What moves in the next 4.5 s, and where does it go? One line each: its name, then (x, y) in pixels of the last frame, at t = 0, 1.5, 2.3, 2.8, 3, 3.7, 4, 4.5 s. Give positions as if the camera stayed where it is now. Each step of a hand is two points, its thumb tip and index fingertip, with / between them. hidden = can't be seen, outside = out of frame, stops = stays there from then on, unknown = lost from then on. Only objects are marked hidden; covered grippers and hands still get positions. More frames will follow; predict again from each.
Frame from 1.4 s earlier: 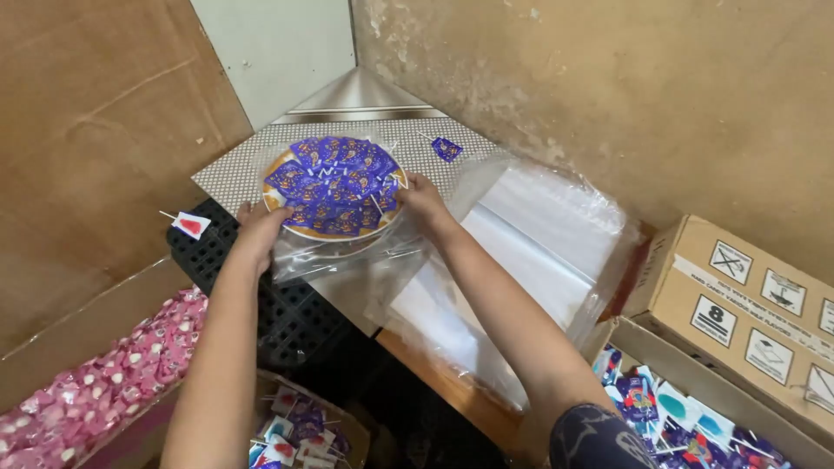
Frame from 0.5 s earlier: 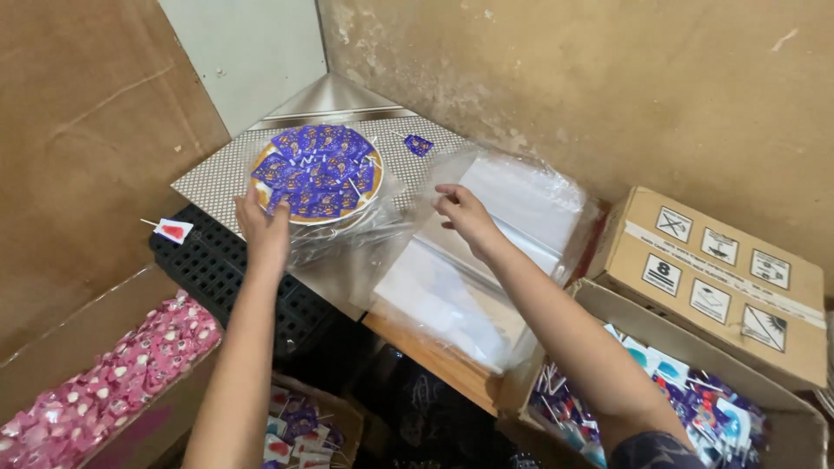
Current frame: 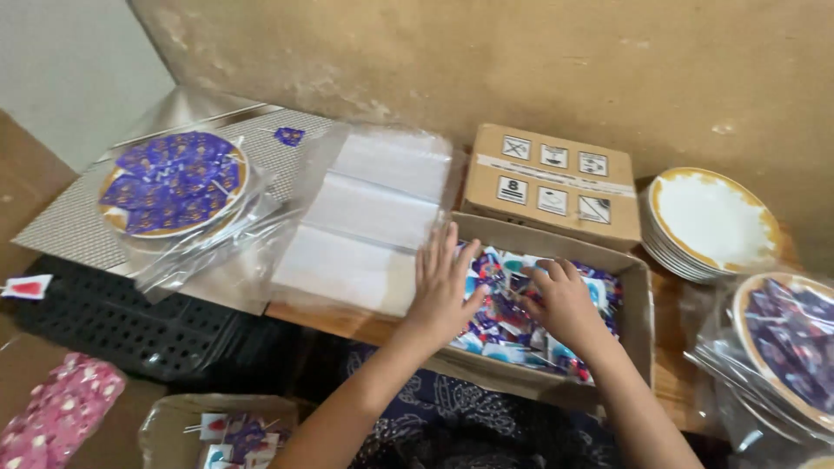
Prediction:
white plate with gold rim: (713, 219) (713, 219) (708, 214) (707, 191) (653, 174) (563, 182) stops
left hand: (484, 291)/(478, 243) (544, 292)/(552, 269) (711, 197)/(666, 205) (672, 172)/(653, 178) (603, 181)/(593, 169) (514, 191)/(501, 180) (407, 240)/(401, 220) (348, 304)/(348, 273)
right hand: (523, 301)/(523, 272) (593, 270)/(600, 249) (737, 233)/(762, 237) (753, 206)/(755, 210) (705, 193)/(706, 192) (604, 202)/(639, 189) (464, 228)/(472, 204) (407, 309)/(381, 267)

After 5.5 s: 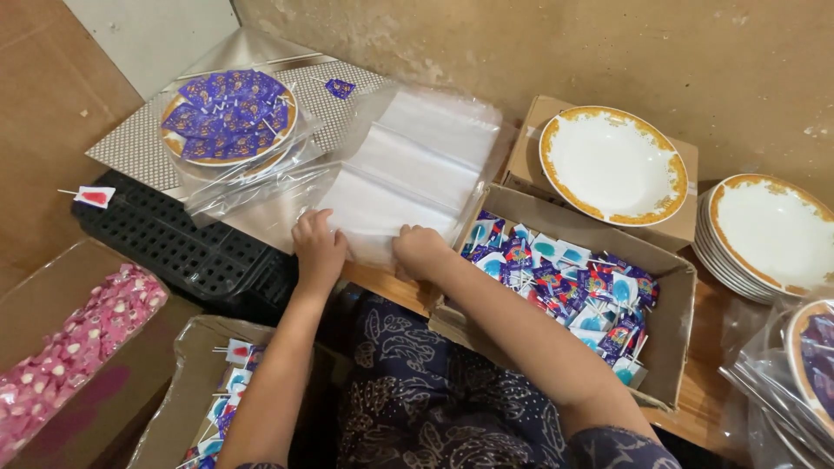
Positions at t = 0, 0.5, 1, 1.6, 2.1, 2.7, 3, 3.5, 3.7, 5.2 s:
white plate with gold rim: (612, 165) (612, 165) (612, 165) (612, 165) (612, 165) (612, 165) (612, 165) (612, 165) (612, 165) (601, 180)
clear plastic bag: (397, 195) (374, 199) (395, 185) (427, 177) outside (622, 154) (618, 159) (620, 162) (616, 164) (602, 167)
left hand: (338, 235)/(331, 213) (395, 267)/(394, 246) (385, 251)/(383, 253) (440, 92)/(428, 88) outside (575, 210)/(578, 212) (564, 224)/(571, 212) (626, 222)/(625, 221) (615, 201)/(616, 203) (552, 127)/(556, 99)
right hand: (402, 274)/(404, 250) (413, 236)/(414, 235) (414, 240)/(412, 243) (459, 121)/(460, 108) outside (660, 240)/(661, 233) (636, 241)/(642, 238) (643, 230)/(649, 229) (673, 220)/(674, 211) (676, 154)/(677, 146)

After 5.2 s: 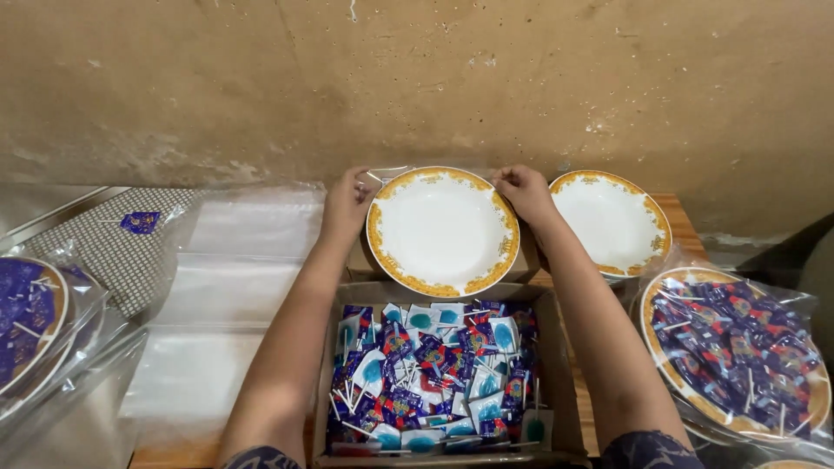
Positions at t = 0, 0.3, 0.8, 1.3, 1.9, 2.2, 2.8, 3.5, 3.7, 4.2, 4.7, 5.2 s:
stack of clear plastic bags: (228, 300) (228, 300) (228, 300) (228, 300) (240, 303) (248, 301) (244, 303) (240, 302) (237, 302) (230, 255) (249, 297) (239, 306)
left hand: (375, 196)/(367, 169) (369, 215)/(362, 195) (382, 258)/(377, 229) (323, 286)/(310, 253) (178, 314)/(160, 305) (191, 297)/(175, 299) (183, 312)/(161, 303) (179, 312)/(161, 305) (177, 312)/(158, 303) (140, 280)/(144, 264) (163, 302)/(149, 294) (211, 308)/(197, 283)
right hand: (492, 187)/(491, 178) (497, 198)/(493, 191) (506, 218)/(510, 204) (498, 221)/(520, 199) (295, 267)/(314, 251) (298, 258)/(317, 252) (312, 254)/(334, 236) (278, 236)/(302, 218) (292, 195)/(304, 173) (277, 135)/(287, 125) (306, 233)/(340, 202) (335, 211)/(331, 195)

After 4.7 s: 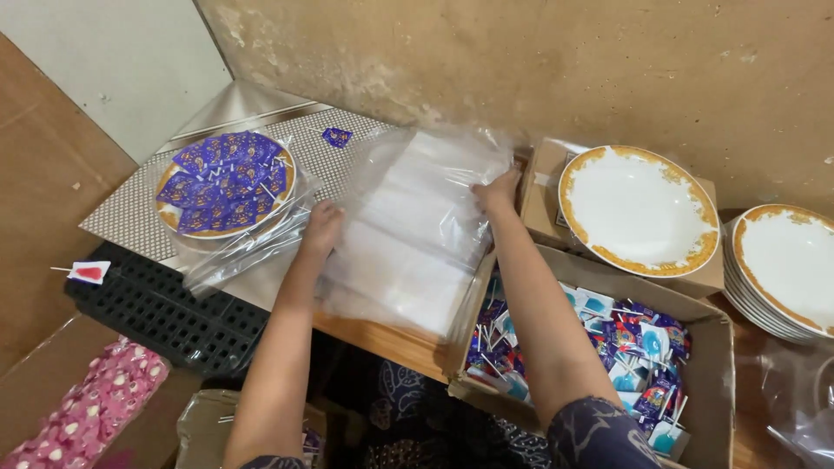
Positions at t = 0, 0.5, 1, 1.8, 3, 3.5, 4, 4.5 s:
white plate with gold rim: (639, 211) (639, 211) (631, 205) (629, 212) (621, 226) (616, 232) stops
clear plastic bag: (631, 207) (631, 207) (627, 205) (627, 216) (622, 226) hidden hidden hidden
left hand: (346, 209)/(333, 200) (399, 224)/(396, 199) (549, 225)/(527, 199) (545, 235)/(545, 227) (564, 218)/(541, 203) (545, 310)/(537, 271) (536, 322)/(544, 320) (523, 291)/(529, 279)
right hand: (471, 188)/(509, 168) (533, 171)/(532, 156) (691, 227)/(714, 210) (651, 255)/(674, 248) (645, 275)/(665, 263) (605, 340)/(627, 318) (626, 347)/(613, 326) (625, 344)/(610, 322)

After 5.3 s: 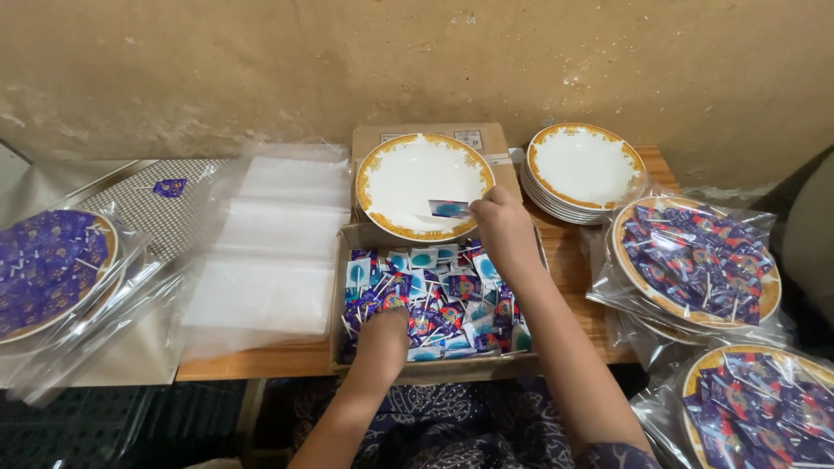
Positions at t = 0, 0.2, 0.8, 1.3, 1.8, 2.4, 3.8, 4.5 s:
purple-wrapped lollipop: (448, 208) (457, 221) (417, 186) (426, 172) stops
purple-wrapped lollipop: hidden hidden hidden hidden (409, 285) (400, 222) (421, 182) (417, 179)
left hand: (403, 341)/(400, 328) (398, 334)/(400, 327) (394, 328)/(399, 325) (403, 322)/(402, 320) (404, 303)/(407, 298) (369, 232)/(370, 233) (405, 199)/(409, 195) (378, 284)/(377, 285)
right hand: (472, 213)/(471, 214) (483, 222)/(481, 221) (437, 196)/(438, 194) (475, 290)/(474, 291) (465, 289)/(462, 283) (456, 280)/(452, 275) stops

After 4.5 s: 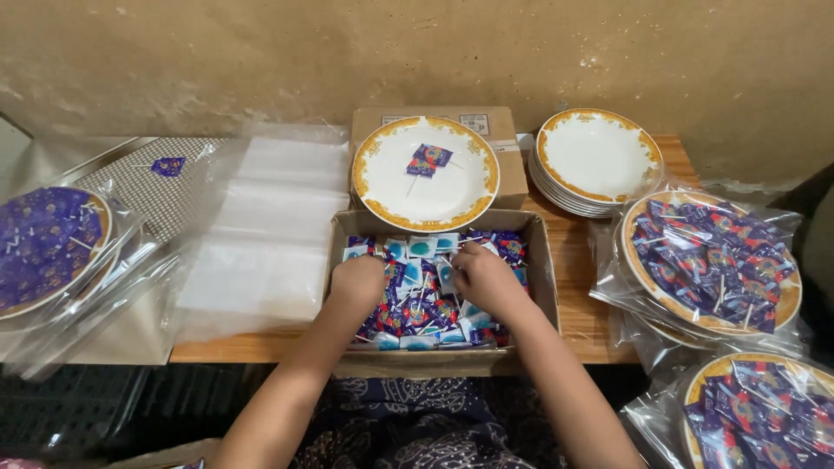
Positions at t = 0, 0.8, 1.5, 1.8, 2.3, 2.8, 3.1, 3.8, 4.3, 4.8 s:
purple-wrapped lollipop: hidden hidden (440, 266) (436, 245) (456, 184) (437, 160) stops
purple-wrapped lollipop: hidden hidden hidden hidden hidden hidden hidden (406, 268) (455, 224) (418, 179)
left hand: (375, 276)/(374, 276) (408, 284)/(414, 284) (376, 293)/(379, 290) (369, 295)/(372, 295) (378, 294)/(378, 297) (380, 297)/(380, 297) (381, 288)/(380, 288) (382, 284)/(382, 282) (422, 241)/(421, 239) (387, 204)/(390, 204)
right hand: (461, 275)/(455, 271) (439, 304)/(459, 302) (469, 281)/(465, 280) (468, 253)/(468, 250) (478, 202)/(482, 203) (455, 184)/(458, 181) (447, 248)/(450, 248) (458, 289)/(459, 288) stops

